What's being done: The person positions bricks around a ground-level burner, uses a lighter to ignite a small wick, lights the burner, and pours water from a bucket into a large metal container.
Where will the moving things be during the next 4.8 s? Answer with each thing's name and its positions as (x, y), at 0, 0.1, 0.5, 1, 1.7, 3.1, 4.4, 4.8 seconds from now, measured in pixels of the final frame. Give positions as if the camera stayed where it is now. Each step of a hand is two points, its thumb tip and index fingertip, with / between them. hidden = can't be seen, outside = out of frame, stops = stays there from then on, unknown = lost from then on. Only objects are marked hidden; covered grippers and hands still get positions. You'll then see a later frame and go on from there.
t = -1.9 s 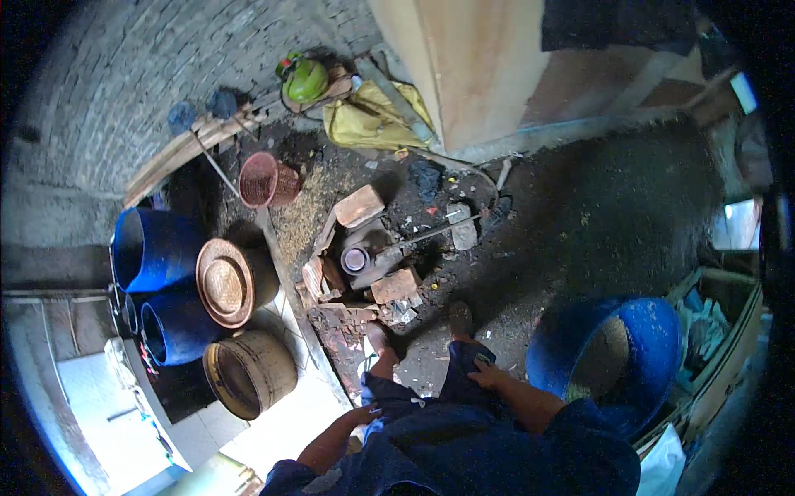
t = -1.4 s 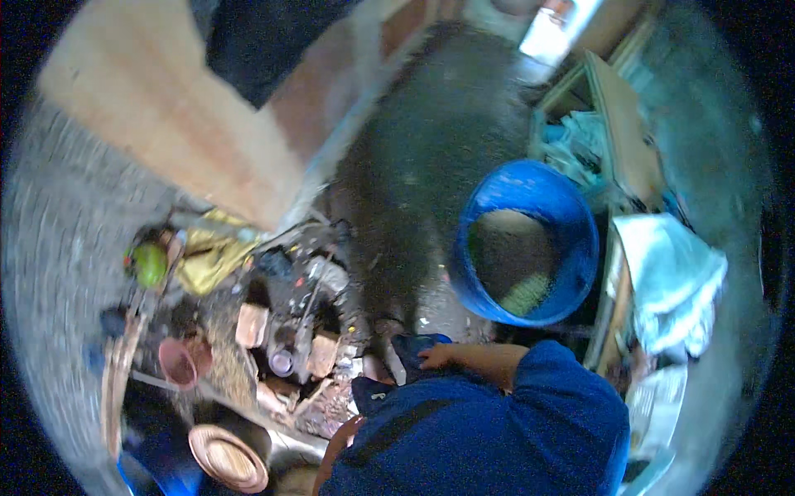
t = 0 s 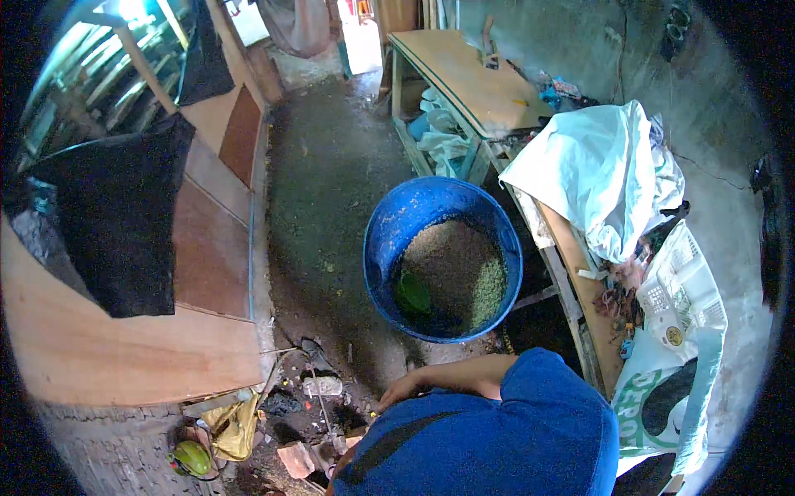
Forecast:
short white candle: (586, 274) (586, 274) (586, 274) (586, 274) (581, 277) hidden (300, 247) (255, 219)
left hand: (368, 420)/(365, 418) (367, 416)/(364, 414) (343, 398)/(343, 397) (314, 379)/(315, 372) (369, 365)/(366, 365) (342, 255)/(347, 260) (299, 244)/(304, 242) (255, 218)/(259, 218)
right hand: (380, 410)/(381, 416) (381, 404)/(382, 411) (370, 372)/(370, 375) (544, 277)/(555, 272) (573, 285)/(577, 285) (527, 205)/(545, 192) (520, 201)/(536, 186) (366, 242)/(366, 244)

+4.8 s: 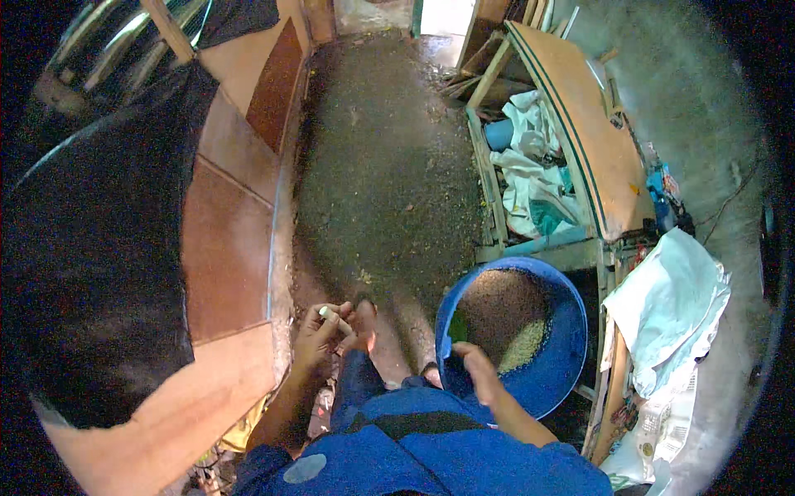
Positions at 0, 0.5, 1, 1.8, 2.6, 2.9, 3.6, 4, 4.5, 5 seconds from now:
short white candle: (335, 320) (276, 250) (328, 150) (438, 78) (370, 61) (280, 137) (252, 241) (309, 337) (427, 445) (454, 485)
orange lighter: (634, 188) (634, 188) (634, 188) hidden (478, 84) (328, 117) (249, 226) (270, 284) (289, 328) (301, 365)
left hand: (333, 314)/(336, 307) (271, 246)/(277, 242) (319, 157)/(316, 154) (421, 85)/(416, 93) (363, 85)/(352, 82) (290, 155)/(278, 154) (273, 241)/(280, 238) (321, 327)/(320, 321) (428, 432)/(422, 426) (456, 474)/(451, 470)
right hand: (469, 356)/(462, 346) (408, 311)/(416, 298) (548, 186)/(561, 181) (629, 226)/(633, 230) (474, 63)/(463, 63) (324, 135)/(310, 130) (263, 237)/(259, 247) (288, 272)/(288, 274) (296, 321)/(292, 327) (304, 363)/(301, 366)

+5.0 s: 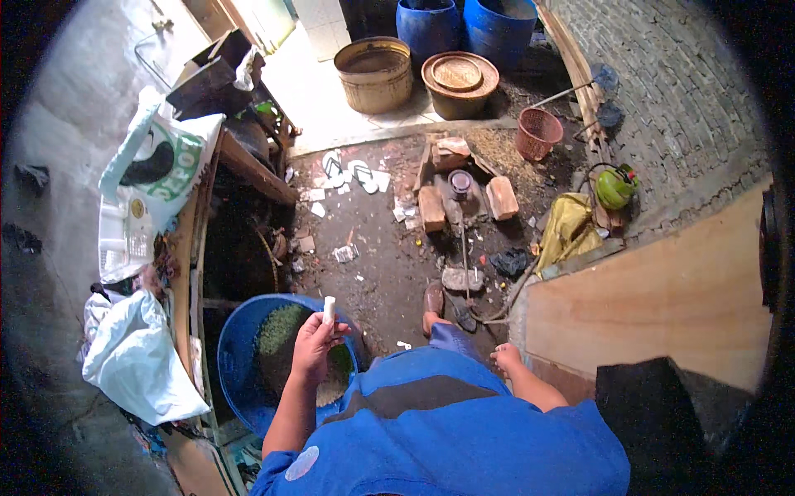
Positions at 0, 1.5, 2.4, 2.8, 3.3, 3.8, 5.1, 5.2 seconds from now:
short white candle: (329, 311) (368, 128) (399, 214) (417, 205) (424, 200) stops
orange lighter: (494, 356) (429, 294) (453, 300) (472, 300) (459, 274) (444, 244) (435, 204) (435, 203)
left hand: (329, 318)/(335, 318) (365, 130)/(365, 136) (399, 213)/(396, 218) (416, 207)/(416, 209) (422, 201)/(424, 203) (427, 202)/(427, 205) (425, 195)/(426, 199) (425, 196)/(426, 199)
right hand: (491, 355)/(495, 349) (424, 288)/(424, 291) (451, 296)/(452, 298) (470, 300)/(472, 299) (476, 294)/(485, 290) (450, 241)/(452, 241) (441, 200)/(437, 201) (440, 199)/(437, 199)

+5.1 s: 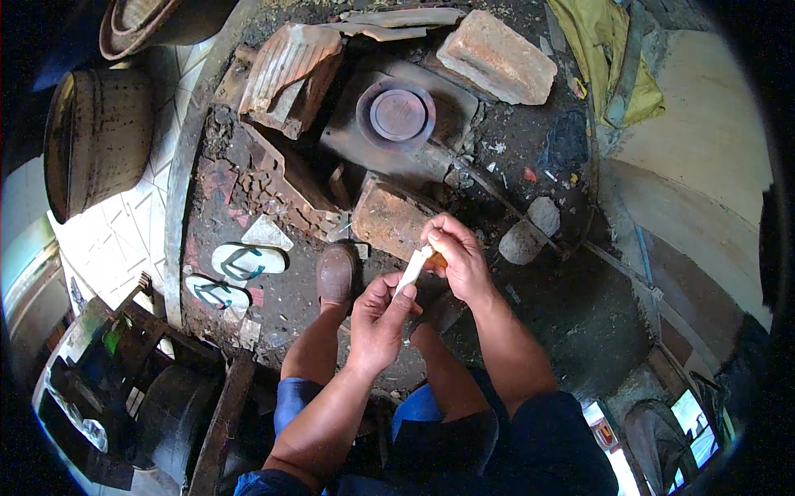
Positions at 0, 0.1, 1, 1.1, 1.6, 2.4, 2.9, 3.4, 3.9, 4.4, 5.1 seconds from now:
short white candle: (411, 273) (412, 273) (415, 275) (414, 275) (413, 268) (426, 257) (424, 256) (428, 255) (430, 255) (435, 256) (426, 257)
orange lighter: (437, 258) (437, 258) (440, 263) (442, 259) (546, 275) (565, 255) stops
left hand: (410, 287)/(414, 279) (411, 287)/(414, 279) (416, 288)/(418, 277) (416, 291)/(419, 278) (416, 284)/(417, 271) (430, 275)/(428, 260) (429, 272)/(426, 259) (433, 273)/(429, 260) (433, 273)/(430, 260) (438, 273)/(436, 260) (428, 273)/(427, 262)
right hand: (435, 230)/(429, 240) (434, 231)/(428, 239) (437, 233)/(432, 243) (444, 232)/(435, 243) (537, 264)/(539, 267) (558, 245)/(562, 255) stops

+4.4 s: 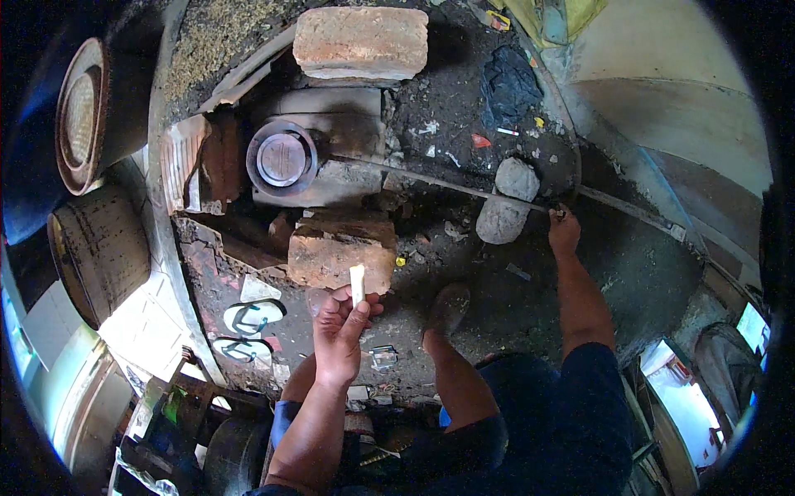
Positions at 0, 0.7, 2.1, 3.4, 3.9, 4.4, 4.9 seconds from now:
short white candle: (358, 286) (354, 289) (372, 256) (353, 177) (335, 169) (326, 173) (326, 173)
left hand: (364, 304)/(362, 290) (359, 304)/(359, 292) (379, 269)/(378, 261) (370, 179)/(370, 182) (350, 165)/(343, 170) (342, 167)/(332, 176) (342, 168)/(331, 175)

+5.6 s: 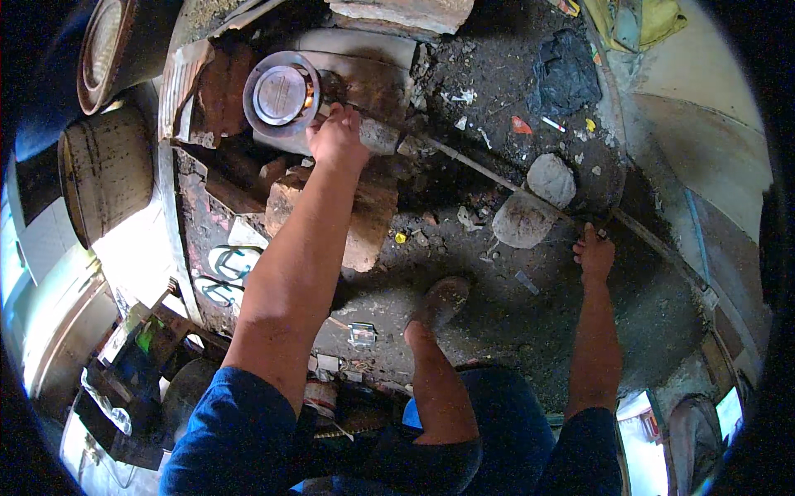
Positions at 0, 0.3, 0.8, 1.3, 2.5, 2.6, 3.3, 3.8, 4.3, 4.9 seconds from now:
short white candle: (324, 110) (325, 107) (304, 106) (313, 104) (434, 194) (425, 213) (385, 284) (367, 298) (301, 488) outside
orange lighter: (601, 234) (604, 233) (594, 225) (600, 231) (598, 228) (600, 228) (597, 246) (531, 296) (446, 430) outside
left hand: (338, 109)/(323, 111) (336, 104)/(319, 106) (322, 105)/(305, 105) (327, 97)/(311, 96) (454, 201)/(444, 195) (444, 226)/(433, 219) (400, 301)/(388, 289) (382, 315)/(372, 304) outside/(304, 487) outside
right hand: (589, 223)/(586, 236) (591, 223)/(588, 233) (580, 216)/(582, 224) (585, 223)/(587, 229) (587, 220)/(585, 230) (588, 219)/(582, 229) (589, 230)/(578, 239) (529, 292)/(533, 290) (435, 428)/(456, 412) outside

